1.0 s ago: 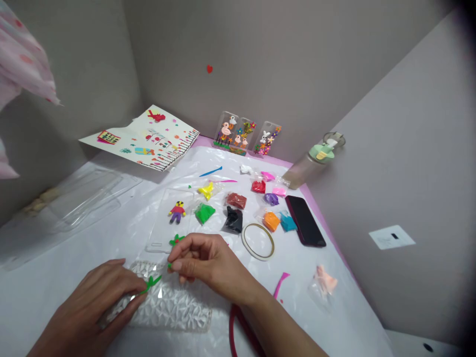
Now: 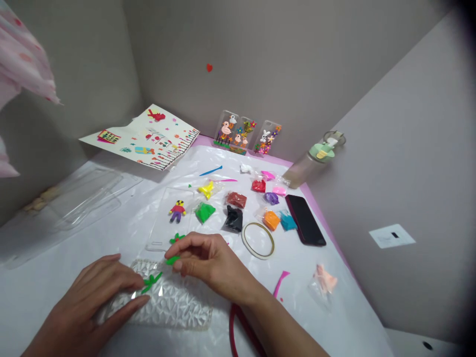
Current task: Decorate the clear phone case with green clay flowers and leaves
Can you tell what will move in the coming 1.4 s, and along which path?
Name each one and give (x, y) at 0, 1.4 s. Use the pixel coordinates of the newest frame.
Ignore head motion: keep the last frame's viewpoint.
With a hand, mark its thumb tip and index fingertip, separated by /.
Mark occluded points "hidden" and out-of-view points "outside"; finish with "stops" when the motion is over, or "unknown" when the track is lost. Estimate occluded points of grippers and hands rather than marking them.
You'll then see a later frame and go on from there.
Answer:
small lump of green clay: (172, 260) (146, 258)
left hand: (136, 292)/(136, 288) (135, 263)/(141, 255)
right hand: (160, 275)/(167, 260) (152, 304)/(154, 290)

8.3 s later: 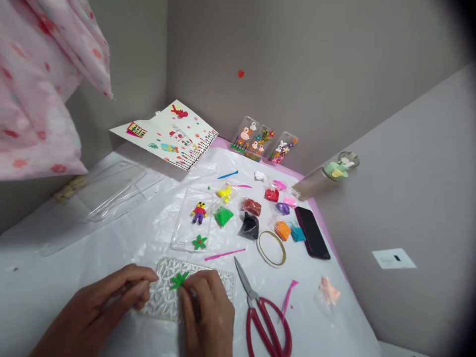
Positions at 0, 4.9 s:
bag of yellow clay: (225, 193) (206, 288)
left hand: (145, 281)/(148, 282) (225, 206)/(231, 203)
right hand: (190, 286)/(178, 292) (187, 290)/(207, 291)

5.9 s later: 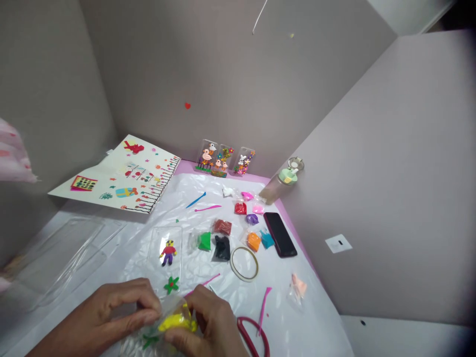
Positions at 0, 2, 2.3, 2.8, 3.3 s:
bag of yellow clay: (177, 321) (180, 311) (181, 304) (182, 305) (195, 303)
small lump of green clay: hidden (202, 313) (201, 308) (199, 312) (213, 306)
left hand: (160, 308)/(150, 327) (144, 304)/(158, 300) (151, 313)/(163, 304) (155, 312)/(163, 314) (143, 309)/(135, 320)
right hand: (151, 336)/(174, 327) (160, 323)/(176, 322) (159, 314)/(176, 318) (165, 315)/(175, 321) (183, 307)/(190, 319)

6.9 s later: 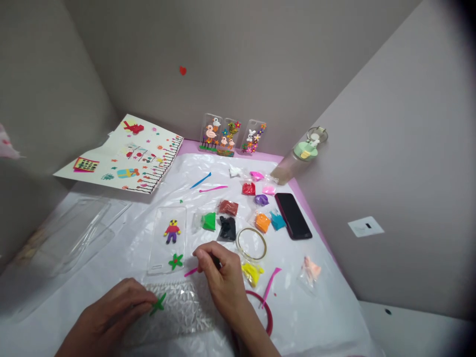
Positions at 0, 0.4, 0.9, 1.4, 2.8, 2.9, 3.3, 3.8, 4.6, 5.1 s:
green clay flower: (158, 303) (160, 303) (161, 301) (161, 303) (151, 295) (151, 295) (153, 294) (178, 244) (180, 234) (180, 236)
small lump of green clay: (216, 263) (216, 262) (215, 262) hidden hidden hidden hidden (221, 252) (204, 240) (204, 240)
tiny yellow clay ball: hidden hidden hidden hidden (151, 295) (152, 295) (154, 294) (180, 243) (183, 235) hidden
left hand: (148, 301)/(153, 305) (154, 309)/(154, 310) (156, 306)/(162, 303) (155, 306)/(163, 302) (142, 299)/(143, 292) (140, 300)/(142, 291) (143, 298)/(146, 292) (168, 250)/(170, 245) (178, 240)/(180, 239) (177, 243)/(176, 239)
right hand: (198, 251)/(193, 265) (197, 251)/(192, 265) (195, 251)/(190, 265) (195, 252)/(189, 265) (194, 253)/(188, 266) (193, 253)/(188, 267) (192, 253)/(189, 268) (186, 249)/(195, 234) (172, 240)/(184, 234) (173, 240)/(184, 234)

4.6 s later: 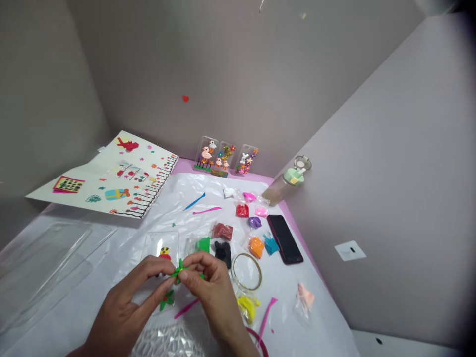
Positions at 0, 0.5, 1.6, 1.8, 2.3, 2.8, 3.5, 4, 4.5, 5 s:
left hand: (173, 276)/(176, 276) (170, 278)/(168, 273) (169, 269)/(165, 269) (169, 272)/(165, 272) (170, 267)/(169, 267) (175, 271)/(172, 271) (177, 278)/(172, 274) (179, 275)/(174, 275) (182, 289)/(179, 286) (176, 276)/(175, 271)
right hand: (170, 278)/(180, 268) (170, 278)/(179, 269) (167, 285)/(185, 270) (159, 292)/(188, 276) (171, 275)/(181, 269) (173, 273)/(177, 272) (176, 271)/(182, 268) (168, 280)/(180, 274) (174, 281)/(158, 281) (176, 275)/(173, 275)

